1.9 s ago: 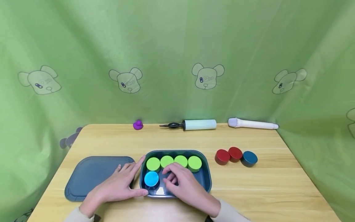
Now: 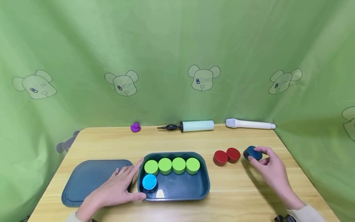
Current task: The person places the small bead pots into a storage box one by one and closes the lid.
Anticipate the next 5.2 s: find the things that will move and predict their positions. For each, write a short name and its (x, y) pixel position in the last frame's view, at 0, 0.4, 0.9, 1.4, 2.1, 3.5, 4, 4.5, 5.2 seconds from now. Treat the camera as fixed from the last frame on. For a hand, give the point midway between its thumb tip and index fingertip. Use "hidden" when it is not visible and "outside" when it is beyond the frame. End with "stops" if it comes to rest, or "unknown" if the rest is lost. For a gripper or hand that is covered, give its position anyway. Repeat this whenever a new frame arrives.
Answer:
blue bead pot: (253, 154) (237, 157) (201, 166) (181, 176) (169, 181) (165, 180) stops
right hand: (259, 153) (244, 157) (209, 167) (188, 177) (177, 183) (206, 163) (230, 160) (241, 155) (239, 155)

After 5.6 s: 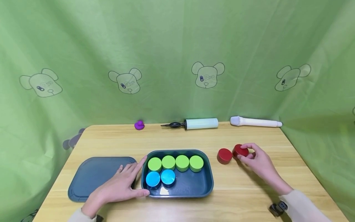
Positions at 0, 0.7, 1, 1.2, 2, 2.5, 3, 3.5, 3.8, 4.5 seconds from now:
red bead pot: (240, 152) (243, 151) (239, 153) (233, 155) (202, 166) (188, 174) (185, 177) stops
right hand: (247, 152) (250, 150) (246, 152) (239, 155) (210, 167) (196, 176) (193, 178) (193, 179) (194, 178) (202, 172)

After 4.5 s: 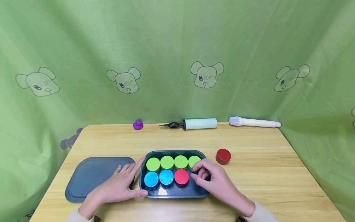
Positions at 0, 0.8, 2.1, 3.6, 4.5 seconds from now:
red bead pot: (223, 156) (223, 156) (221, 157) (201, 175) (197, 178)
right hand: (201, 173) (228, 153) (228, 156) (209, 176) (204, 179)

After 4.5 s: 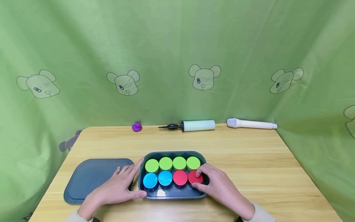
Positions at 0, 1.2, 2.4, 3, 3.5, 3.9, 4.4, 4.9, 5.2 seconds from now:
dark blue storage box lid: (99, 181) (99, 181) (99, 181) (100, 181) (98, 180) (97, 179) (95, 173) (100, 170) (107, 167)
left hand: (154, 173) (132, 170) (91, 170) (86, 173) (85, 169) (82, 169) (77, 168) (82, 164) (88, 161)
right hand: (202, 180) (207, 173) (209, 172) stops

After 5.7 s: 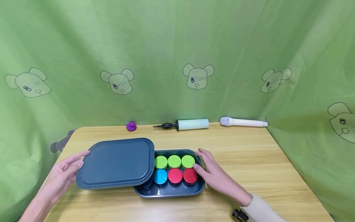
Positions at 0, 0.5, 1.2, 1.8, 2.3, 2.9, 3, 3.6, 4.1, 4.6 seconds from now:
dark blue storage box lid: (116, 163) (128, 160) (143, 157) (156, 158) (164, 159) (165, 151) (166, 151) (169, 161) (168, 167) (168, 171)
left hand: (97, 156) (108, 153) (122, 150) (133, 152) (139, 152) (140, 153) (140, 152) (144, 155) (150, 161) (151, 164)
right hand: (202, 157) (190, 152) (185, 151) (197, 150) (205, 148) (209, 151) (210, 151) (213, 155) (203, 160) (204, 162)

